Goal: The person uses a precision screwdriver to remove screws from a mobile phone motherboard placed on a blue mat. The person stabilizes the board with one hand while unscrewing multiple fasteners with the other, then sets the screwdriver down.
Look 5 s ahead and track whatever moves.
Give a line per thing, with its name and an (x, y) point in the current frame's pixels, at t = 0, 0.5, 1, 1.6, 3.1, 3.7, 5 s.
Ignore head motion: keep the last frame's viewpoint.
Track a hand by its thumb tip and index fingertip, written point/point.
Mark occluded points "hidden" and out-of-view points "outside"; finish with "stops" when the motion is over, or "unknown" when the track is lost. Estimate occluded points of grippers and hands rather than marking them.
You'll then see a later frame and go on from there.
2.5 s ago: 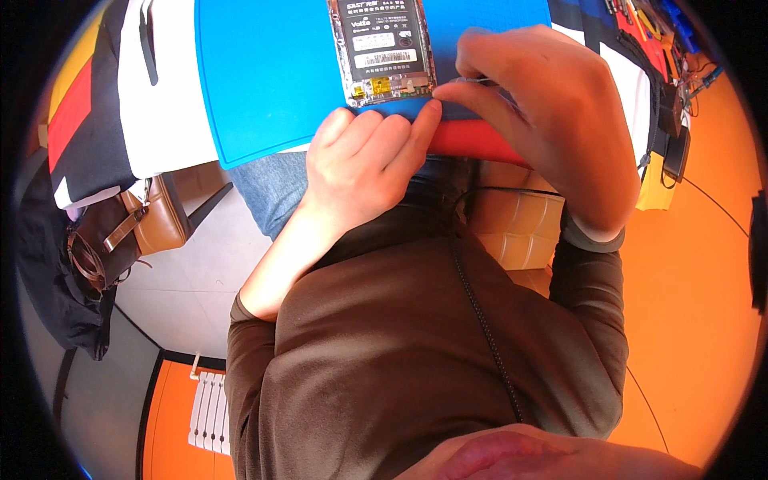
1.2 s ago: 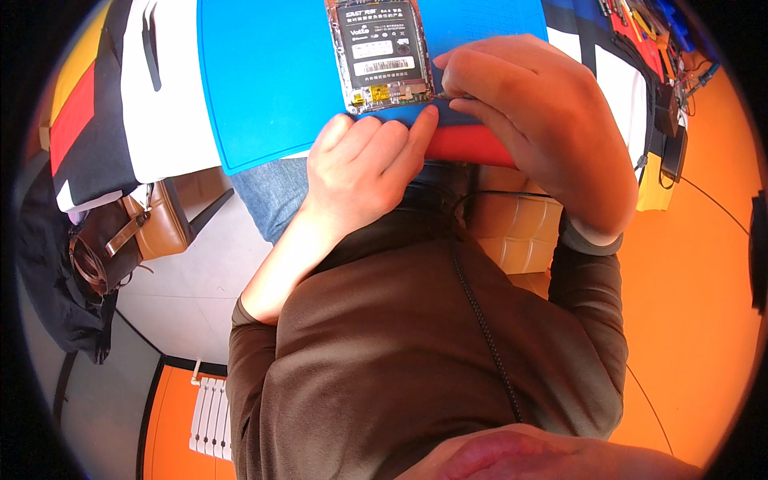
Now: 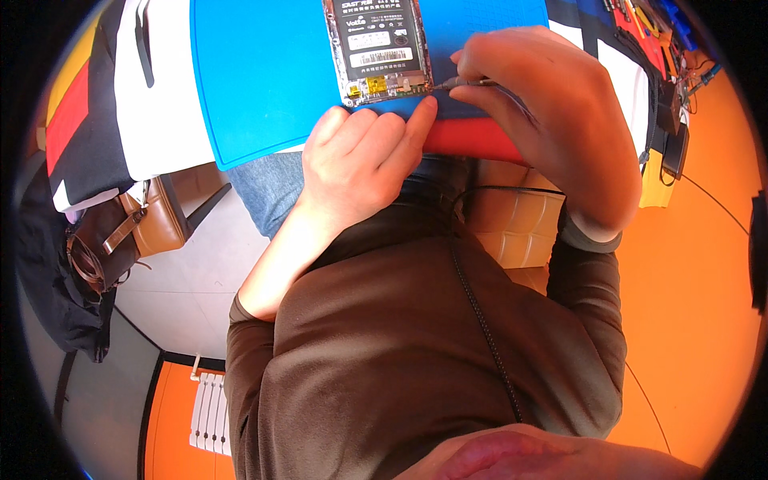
metal precision screwdriver: (482, 82) (489, 79) (490, 83) (490, 81) (497, 78) (506, 59) (503, 52)
right hand: (468, 87)/(473, 65) (472, 85)/(481, 63) (471, 90)/(475, 65) (473, 89)/(475, 64) (459, 81)/(483, 66) (478, 53)/(491, 44) (475, 42)/(492, 35)

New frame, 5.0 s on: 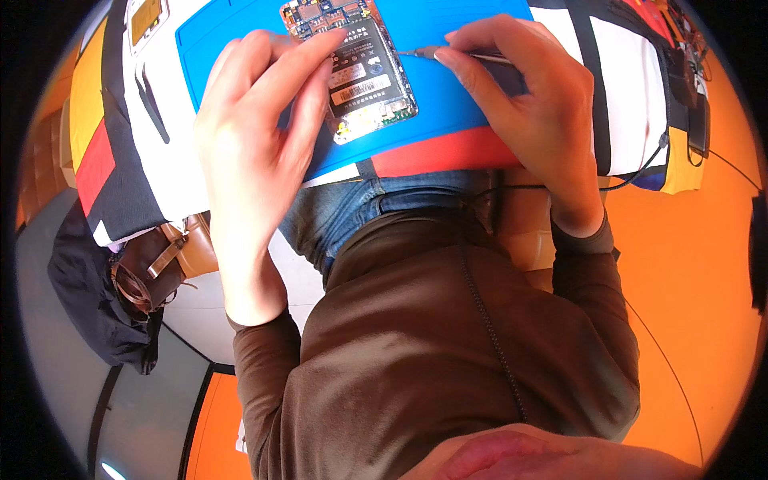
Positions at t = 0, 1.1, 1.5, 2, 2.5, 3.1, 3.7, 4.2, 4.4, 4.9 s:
metal precision screwdriver: (478, 56) (465, 69) (464, 70) (478, 78) (480, 75) (480, 73) (476, 61) (477, 61) stops
left hand: (319, 76)/(334, 42) (379, 76)/(381, 40) (378, 74)/(381, 41) (356, 68)/(378, 40) (358, 67)/(381, 31) (363, 67)/(391, 30) (366, 77)/(384, 41) (374, 107)/(389, 59) (377, 110)/(390, 61) (383, 140)/(396, 77)
right hand: (447, 53)/(461, 42) (433, 70)/(442, 61) (435, 70)/(443, 58) (458, 75)/(460, 64) (465, 72)/(466, 63) (460, 71)/(461, 57) (460, 63)/(461, 49) (466, 65)/(464, 51) (470, 61)/(468, 48) (467, 59)/(475, 51)

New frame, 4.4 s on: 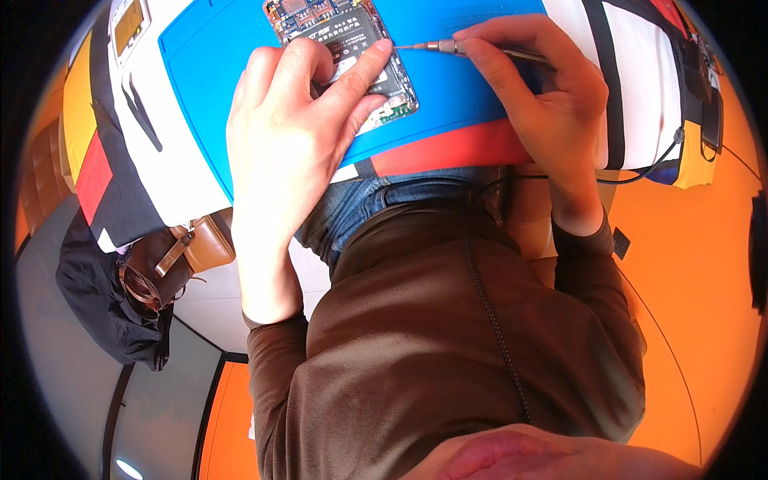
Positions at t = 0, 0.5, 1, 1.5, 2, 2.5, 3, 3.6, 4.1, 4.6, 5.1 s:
metal precision screwdriver: (485, 49) (486, 47) (487, 48) (491, 75) (493, 94) (493, 98) (489, 107) (501, 62) (495, 42) (473, 25) (446, 67)
left hand: (375, 104)/(386, 52) (383, 136)/(394, 68) (383, 144)/(395, 82) (367, 133)/(400, 86) (369, 130)/(402, 86) (382, 131)/(393, 88) (392, 131)/(391, 89) (395, 136)/(393, 107) (398, 131)/(409, 86) (400, 130)/(410, 92) (401, 130)/(401, 106)
right hand: (474, 50)/(471, 35) (470, 47)/(479, 39) (471, 46)/(478, 36) (487, 70)/(484, 60) (482, 87)/(482, 81) (480, 89)/(477, 85) (471, 98)/(474, 98) (500, 65)/(497, 49) (492, 50)/(485, 29) (452, 39)/(442, 4) (424, 68)/(375, 25)

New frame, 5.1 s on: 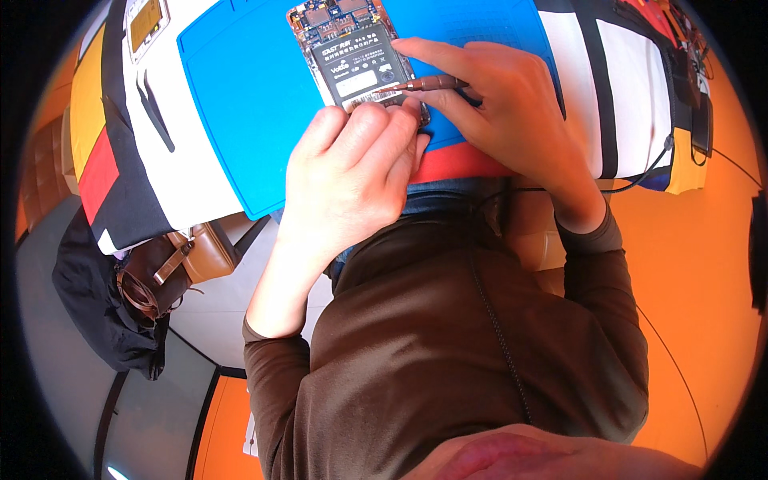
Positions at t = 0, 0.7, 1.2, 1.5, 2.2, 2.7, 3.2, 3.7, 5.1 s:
metal precision screwdriver: (455, 83) (452, 72) (448, 72) (447, 73) (444, 70) (452, 76) (444, 80) (451, 82) (458, 87)
left hand: (411, 142)/(412, 119) (410, 141)/(414, 117) (411, 139)/(424, 107) (412, 140)/(425, 107) (411, 139)/(424, 107) (408, 139)/(423, 106) (406, 137)/(422, 102) (406, 135)/(422, 100) (412, 136)/(413, 105)
right hand: (433, 84)/(391, 41) (416, 78)/(393, 32) (416, 78)/(390, 34) (416, 77)/(386, 34) (417, 78)/(383, 35) (455, 68)/(388, 42) (450, 69)/(400, 40) (452, 72)/(400, 41) (448, 75)/(385, 47)

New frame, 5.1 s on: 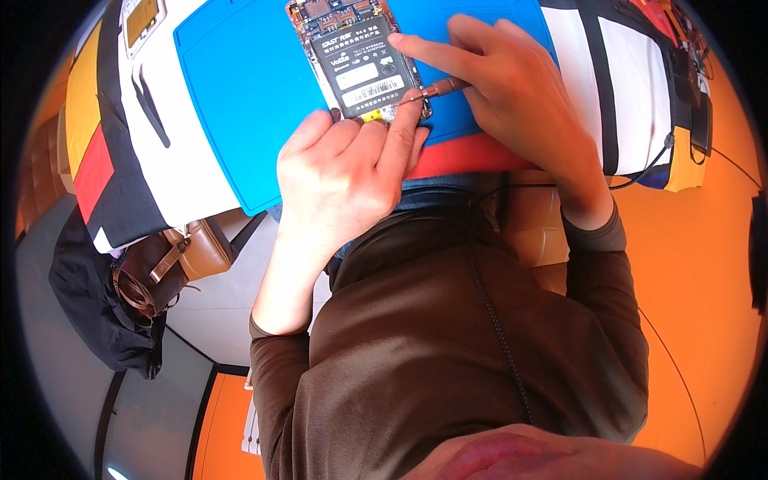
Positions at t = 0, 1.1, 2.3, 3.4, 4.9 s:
left hand: (412, 131)/(413, 99) (412, 131)/(414, 95) (413, 130)/(414, 98) (351, 105)/(360, 83) (341, 80)/(374, 29)
right hand: (449, 69)/(386, 40) (452, 64)/(386, 35) (461, 70)/(391, 47) (478, 79)/(403, 46) (465, 74)/(399, 57)

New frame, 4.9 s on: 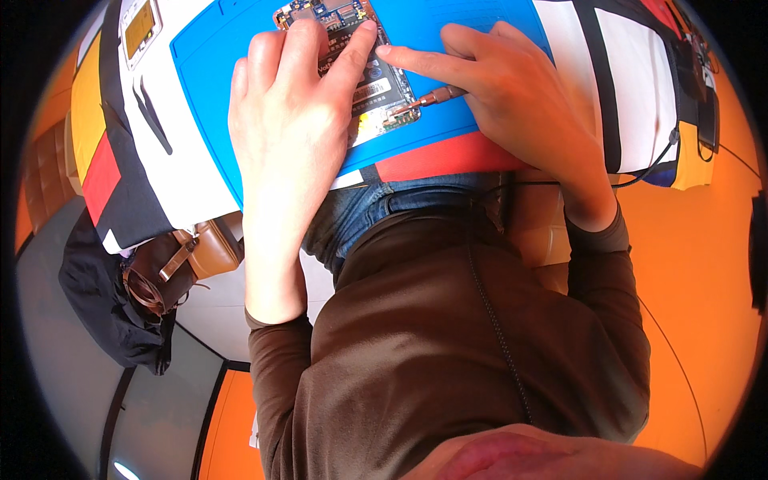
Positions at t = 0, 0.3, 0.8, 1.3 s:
metal precision screwdriver: (458, 90) (460, 95) (468, 111) (467, 111)
right hand: (459, 72)/(391, 59) (458, 77)/(392, 62) (472, 87)/(397, 82) (468, 88)/(398, 82)

